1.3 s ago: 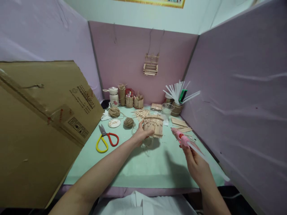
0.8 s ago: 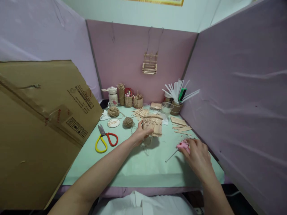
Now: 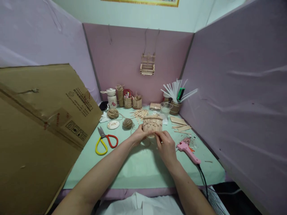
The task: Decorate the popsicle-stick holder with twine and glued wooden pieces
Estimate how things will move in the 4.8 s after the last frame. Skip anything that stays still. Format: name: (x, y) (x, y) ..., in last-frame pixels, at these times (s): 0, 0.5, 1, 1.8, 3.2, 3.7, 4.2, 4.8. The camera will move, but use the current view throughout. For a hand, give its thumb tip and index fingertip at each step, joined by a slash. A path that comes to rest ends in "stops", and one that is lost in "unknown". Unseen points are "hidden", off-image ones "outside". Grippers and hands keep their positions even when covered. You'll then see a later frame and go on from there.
strand of jute twine: (153, 136) (160, 132) (159, 132) (158, 133) (147, 143) stops
left hand: (155, 131)/(149, 125) (156, 131)/(148, 124) (156, 133)/(148, 124) (156, 132)/(148, 125) (156, 133)/(148, 124) (156, 134)/(148, 124) (156, 133)/(148, 125) (157, 135)/(146, 120)
right hand: (157, 135)/(153, 134) (163, 130)/(161, 132) (161, 130)/(160, 133) (160, 132)/(159, 127) (163, 128)/(164, 122) (165, 130)/(166, 124) (169, 127)/(170, 123) (161, 123)/(158, 119)

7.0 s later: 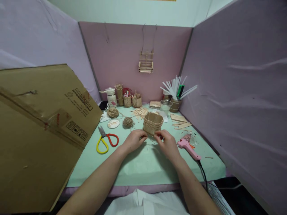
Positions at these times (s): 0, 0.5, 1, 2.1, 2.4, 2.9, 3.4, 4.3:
left hand: (147, 137)/(148, 138) (141, 134)/(143, 130) (154, 138)/(152, 138) (158, 139)/(157, 140) (156, 138)/(156, 140) stops
right hand: (156, 134)/(155, 134) (154, 137)/(153, 141) (153, 137)/(152, 140) (157, 137)/(158, 138) (158, 137)/(156, 139) (155, 139)/(153, 138) (155, 139)/(152, 138) (155, 137)/(157, 136)

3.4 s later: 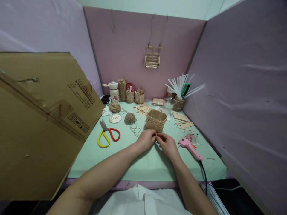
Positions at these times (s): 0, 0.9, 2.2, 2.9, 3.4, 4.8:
left hand: (155, 136)/(157, 137) (156, 136)/(158, 136) (158, 134)/(156, 135) stops
right hand: (157, 136)/(154, 136) (157, 134)/(159, 134) (157, 139)/(154, 138) (159, 134)/(158, 136) (160, 134)/(160, 138) (160, 134)/(157, 135)

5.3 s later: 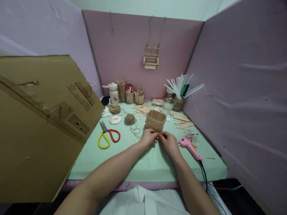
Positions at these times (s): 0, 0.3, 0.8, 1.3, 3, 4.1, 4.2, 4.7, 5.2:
strand of jute twine: (159, 134) (159, 134) (160, 134) (159, 135) (156, 133) (154, 128) (154, 128) (154, 127) (151, 126)
left hand: (158, 134)/(159, 135) (158, 134)/(159, 137) (160, 135)/(159, 138) (160, 135)/(159, 137) (156, 134)/(158, 134) (154, 129)/(155, 130) (154, 129)/(154, 130) (154, 128)/(154, 130) (154, 126)/(150, 123)
right hand: (160, 134)/(158, 136) (160, 134)/(158, 137) (160, 132)/(158, 135) (161, 135)/(159, 135) (159, 134)/(162, 119) (156, 129)/(158, 121) stops

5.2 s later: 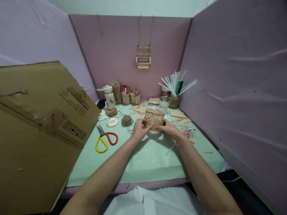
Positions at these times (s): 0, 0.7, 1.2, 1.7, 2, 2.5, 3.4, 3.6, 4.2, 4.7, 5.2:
popsicle-stick holder wrapped in twine: (155, 119) (151, 122) (149, 120) (149, 120) (150, 119) (151, 119) (152, 120) (152, 120) (149, 120) (147, 117) (141, 115)
strand of jute twine: (147, 125) (130, 130) (130, 130) (130, 130) (130, 130) (149, 124) (149, 124) (149, 125) hidden hidden hidden
left hand: (151, 126)/(147, 123) (154, 127)/(141, 113) (153, 126)/(137, 112) (153, 125)/(139, 112) (148, 124)/(143, 114) (152, 125)/(153, 126) (150, 125)/(149, 127) (149, 125)/(149, 127) (152, 123)/(139, 112) (152, 120)/(133, 111) (142, 116)/(133, 111)
right hand: (154, 127)/(153, 121) (155, 129)/(152, 124) (151, 127)/(153, 120) (152, 125)/(154, 121) (154, 123)/(155, 121) (153, 125)/(155, 122) (152, 126)/(155, 122) (152, 126)/(155, 123) (152, 125)/(153, 122) (151, 122)/(152, 117) (173, 131)/(176, 122)

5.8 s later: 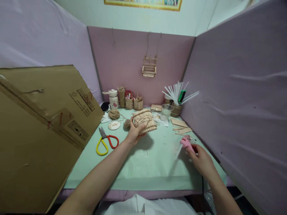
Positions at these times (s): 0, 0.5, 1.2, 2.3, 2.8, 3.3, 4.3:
popsicle-stick holder wrapped in twine: (144, 121) (147, 124) (148, 125) (148, 125) stops
pink hot glue gun: (188, 146) (176, 142) (171, 142) (171, 141) (171, 142) (173, 141) (182, 149)
left hand: (147, 123)/(134, 116) (151, 129)/(134, 116) stops
right hand: (186, 146)/(187, 147) (179, 145)/(171, 145) (176, 144)/(168, 146) (176, 145)/(169, 149) (176, 145)/(170, 150) (177, 145)/(170, 148) (181, 150)/(185, 147)

